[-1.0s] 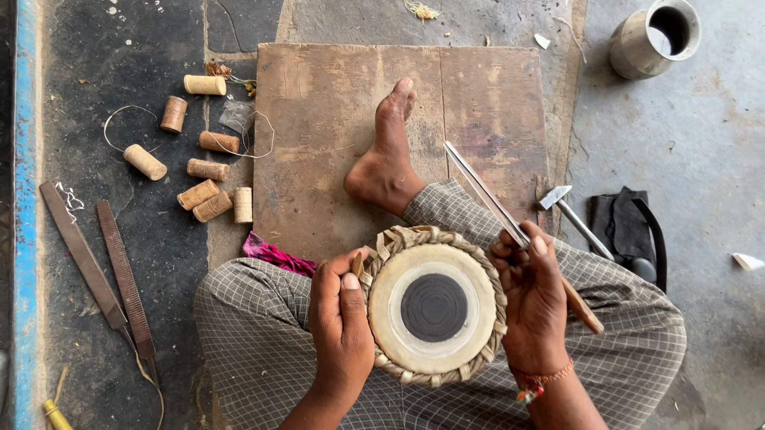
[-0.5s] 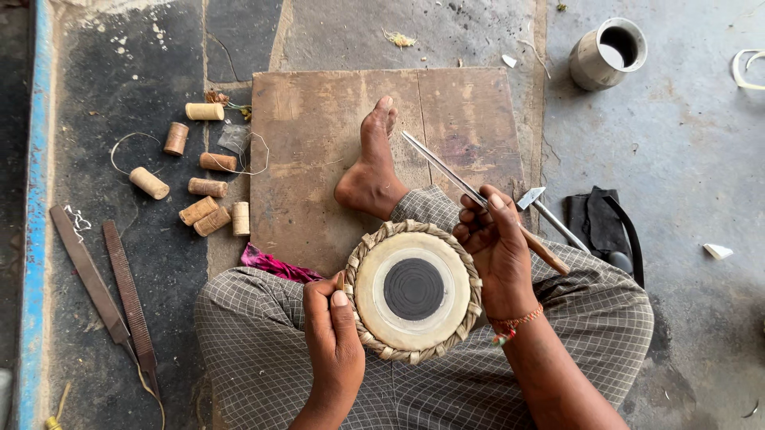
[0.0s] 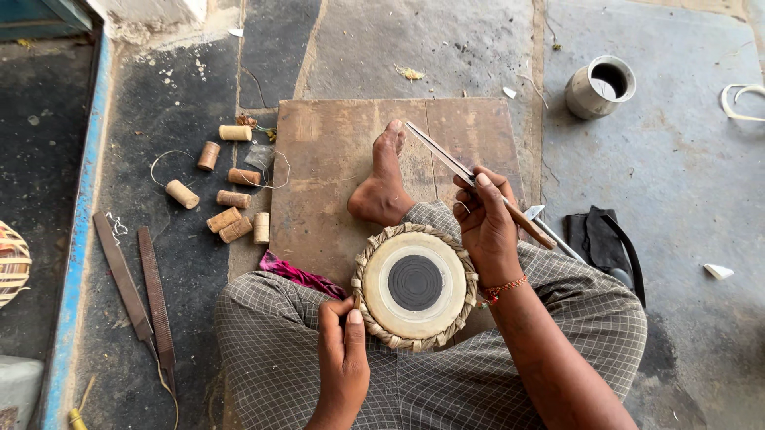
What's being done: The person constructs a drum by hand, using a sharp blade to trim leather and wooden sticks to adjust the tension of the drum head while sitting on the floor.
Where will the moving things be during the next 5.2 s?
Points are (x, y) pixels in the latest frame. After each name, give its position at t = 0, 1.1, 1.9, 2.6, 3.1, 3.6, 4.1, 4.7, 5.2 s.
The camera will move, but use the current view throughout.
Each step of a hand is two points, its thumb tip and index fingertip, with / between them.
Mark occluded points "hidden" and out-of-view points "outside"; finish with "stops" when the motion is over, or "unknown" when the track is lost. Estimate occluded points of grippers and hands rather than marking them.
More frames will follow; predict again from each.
small tabla drum: (415, 284) (425, 268) (425, 268) (425, 268) (425, 268) (425, 268) (441, 244) (452, 251) (463, 243)
long blade with wooden handle: (478, 184) (727, 363) (639, 315) stops
smooth black stone: (619, 278) (619, 278) (619, 278) (596, 265) (618, 344) (598, 269) hidden hidden (500, 203)
left hand: (355, 313)/(358, 304) (448, 331)/(431, 292) (403, 330)/(408, 278) (402, 353)/(400, 299) (409, 354)/(408, 300) (420, 330)/(408, 262) (440, 308)/(387, 216) (455, 310)/(426, 213) (449, 303)/(428, 213)
right hand: (485, 180)/(481, 172) (668, 342)/(674, 336) (581, 320)/(594, 292) (589, 275)/(608, 254) (630, 325)/(621, 323) (589, 247)/(594, 237) (450, 191)/(451, 177) (458, 216)/(452, 203) (481, 190)/(489, 188)

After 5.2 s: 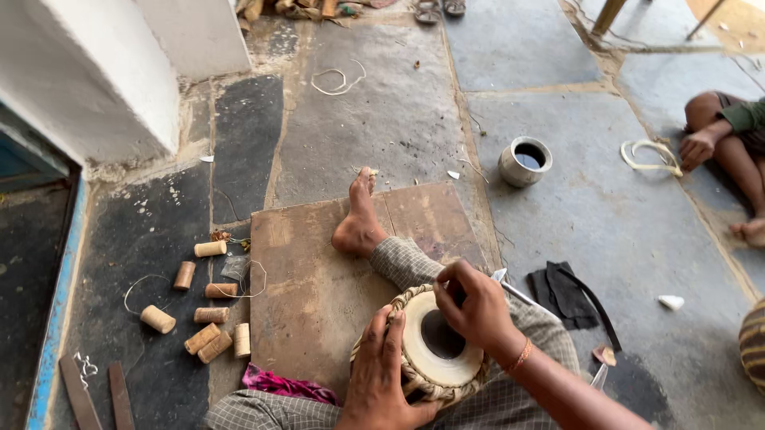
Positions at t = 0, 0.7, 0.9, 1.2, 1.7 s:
smooth black stone: (455, 290) (449, 279) (448, 275) (439, 275) hidden
left hand: (438, 403)/(394, 316) (445, 387)/(414, 309) (442, 396)/(401, 305) (436, 392)/(397, 303) (438, 385)/(392, 300)
right hand: (436, 283)/(442, 279) (417, 313)/(422, 308) (422, 270)/(433, 262) (413, 270)/(423, 263) (409, 313)/(401, 301)

